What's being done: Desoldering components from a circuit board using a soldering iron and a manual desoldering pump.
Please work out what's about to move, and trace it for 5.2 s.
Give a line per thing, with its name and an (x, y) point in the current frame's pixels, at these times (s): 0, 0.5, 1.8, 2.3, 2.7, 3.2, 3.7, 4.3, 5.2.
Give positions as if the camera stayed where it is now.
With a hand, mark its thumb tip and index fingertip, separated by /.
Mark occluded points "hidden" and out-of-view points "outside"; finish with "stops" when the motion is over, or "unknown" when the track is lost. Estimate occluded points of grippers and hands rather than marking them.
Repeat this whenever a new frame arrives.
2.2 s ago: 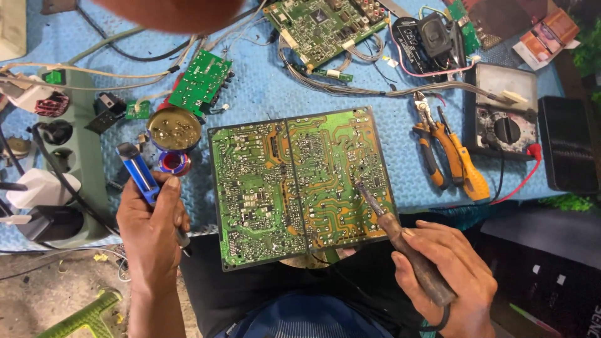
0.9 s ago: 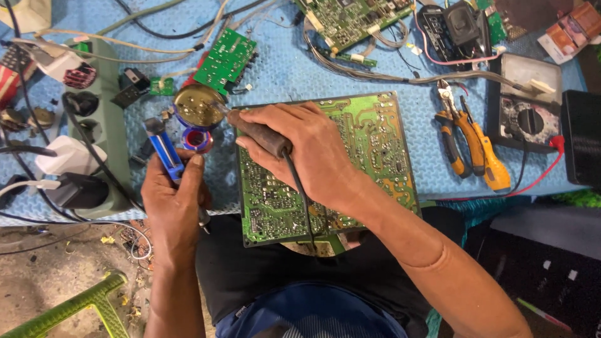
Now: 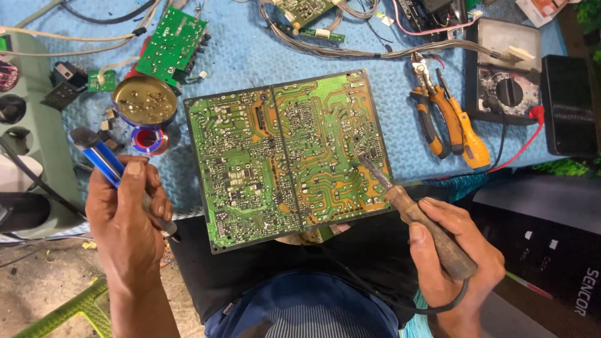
wooden-handled soldering iron: (411, 212) (403, 208) (403, 209) (403, 206) (396, 205) (395, 208) (395, 210) stops
blue and silver desoldering pump: (124, 182) (151, 186) (162, 187) (137, 170) (198, 96) (264, 112) (343, 89) (348, 77) (358, 89)
left hand: (133, 167)/(144, 172) (173, 172)/(170, 171) (188, 174)/(181, 168) (132, 162)/(158, 153) (192, 101)/(228, 83) (246, 93)/(287, 135) (348, 51)/(352, 128) (376, 85)/(376, 49) (374, 106)/(380, 60)
right hand: (418, 227)/(425, 208) (409, 221)/(416, 203) (408, 222)/(414, 209) (407, 222)/(413, 204) (399, 224)/(407, 206) (396, 227)/(406, 209) (395, 229)/(404, 213) (393, 228)/(402, 216) (394, 232)/(402, 219)

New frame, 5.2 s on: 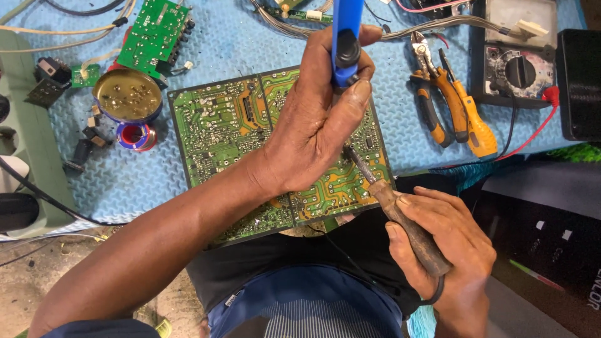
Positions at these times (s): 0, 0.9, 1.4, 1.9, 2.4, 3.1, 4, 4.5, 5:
wooden-handled soldering iron: (392, 206) (393, 207) (393, 206) (393, 205) (430, 225) (397, 201) stops
blue and silver desoldering pump: (345, 71) (344, 71) (346, 71) (348, 73) (303, 53) (89, 164) (78, 169) (87, 170) (110, 177)
left hand: (363, 90)/(368, 37) (363, 86)/(370, 32) (363, 86)/(371, 34) (366, 89)/(373, 41) (327, 75)/(328, 26) (68, 172)/(93, 167) (54, 174)/(84, 172) (43, 189)/(79, 177) (71, 198)/(123, 206)
right hand: (392, 225)/(400, 211) (392, 226)/(402, 213) (391, 224)/(402, 213) (392, 224)/(401, 213) (430, 251)/(448, 232) (399, 221)/(407, 204) (403, 219)/(410, 203) stops

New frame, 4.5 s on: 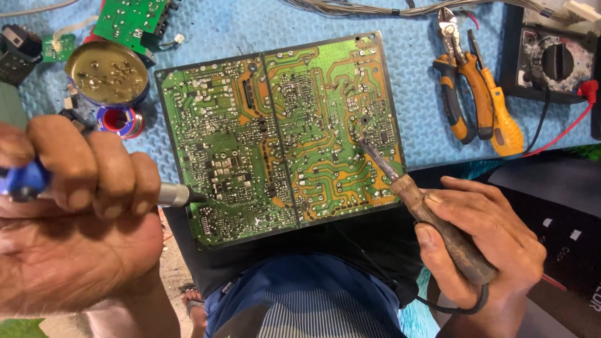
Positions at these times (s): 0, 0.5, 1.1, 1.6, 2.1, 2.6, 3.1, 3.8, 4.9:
wooden-handled soldering iron: (420, 207) (419, 206) (420, 209) (418, 210) (418, 211) (420, 210) (435, 227) (178, 154) (406, 230)
blue and silver desoldering pump: (45, 182) (67, 206) (295, 90) (364, 65) (361, 58) (387, 81) (232, 28) outside (65, 178)
left hand: outside/(36, 190) outside/(94, 229) (309, 92)/(319, 87) (391, 83)/(389, 41) (388, 69)/(393, 16) (407, 103)/(420, 64) (238, 74)/(207, 40) (27, 149)/outside (72, 167)/(58, 149)
right hand: (424, 225)/(432, 210) (422, 226)/(431, 210) (420, 227)/(429, 214) (418, 230)/(428, 218) (417, 232)/(426, 215) (418, 232)/(428, 217) (431, 244)/(449, 232) (177, 186)/(164, 142) (409, 249)/(423, 226)

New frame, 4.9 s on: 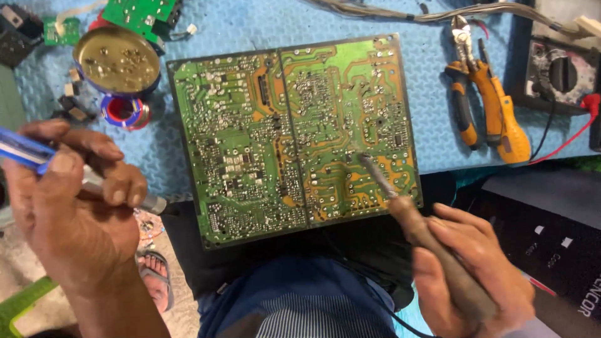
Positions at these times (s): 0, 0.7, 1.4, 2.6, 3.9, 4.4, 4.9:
wooden-handled soldering iron: (420, 233) (415, 229) (411, 234) (411, 237) (411, 234) (409, 234) (405, 236)
blue and silver desoldering pump: (68, 169) (126, 174) (128, 174) (137, 165) (147, 163) (148, 162) (150, 158)
left hand: (77, 157)/(61, 137) (148, 163)/(137, 150) (152, 163)/(143, 148) (158, 160)/(154, 143) (179, 158)/(163, 138) (191, 157)/(162, 128) (199, 157)/(166, 129)
right hand: (423, 251)/(438, 229) (423, 253)/(433, 229) (416, 256)/(429, 234) (419, 263)/(428, 240) (420, 259)/(431, 234) (416, 257)/(427, 232) (410, 261)/(424, 241)

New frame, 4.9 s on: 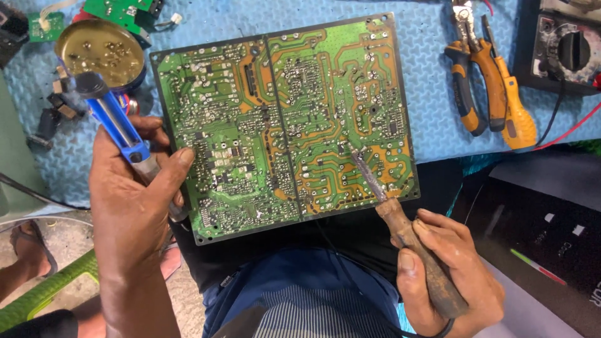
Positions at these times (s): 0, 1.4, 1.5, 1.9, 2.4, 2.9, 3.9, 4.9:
wooden-handled soldering iron: (402, 229) (399, 231) (396, 233) (394, 233) (380, 238) (390, 238) (396, 234) (407, 230)
left hand: (188, 152)/(153, 124) (190, 151)/(165, 130) (190, 152)/(165, 130) (190, 151)/(168, 129) (190, 152)/(164, 128) (189, 152)/(163, 127) (190, 151)/(166, 128) (191, 151)/(170, 133)
right hand: (407, 255)/(421, 234) (404, 254)/(418, 240) (397, 257)/(413, 242) (394, 259)/(410, 243) (372, 251)/(389, 251) (384, 260)/(403, 243) (395, 262)/(415, 244) (411, 258)/(422, 235)

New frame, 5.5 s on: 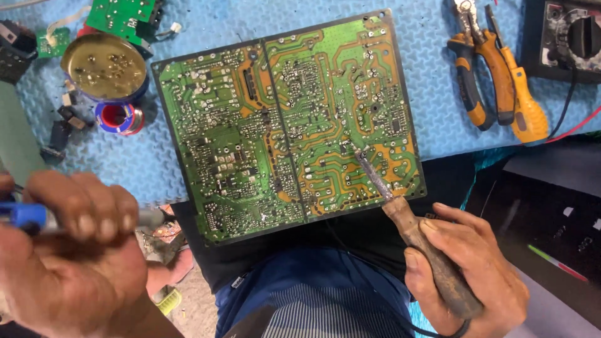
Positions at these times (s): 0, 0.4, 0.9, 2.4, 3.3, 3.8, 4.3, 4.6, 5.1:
blue and silver desoldering pump: (45, 219) (183, 279) (212, 298) (343, 111) (197, 192) (73, 219) (57, 210) (75, 192) (117, 174)
left hand: (5, 224)/(26, 190) (207, 316)/(215, 255) (213, 322)/(245, 311) (374, 133)/(372, 78) (191, 245)/(178, 192) (65, 231)/(54, 188) (21, 210)/(34, 187) (45, 186)/(58, 163) (90, 162)/(111, 140)
right hand: (411, 256)/(430, 237) (407, 257)/(426, 241) (403, 258)/(421, 245) (400, 259)/(419, 247) (407, 260)/(426, 244) (409, 262)/(424, 242) (412, 264)/(429, 241) (419, 264)/(431, 240) (415, 264)/(425, 239)

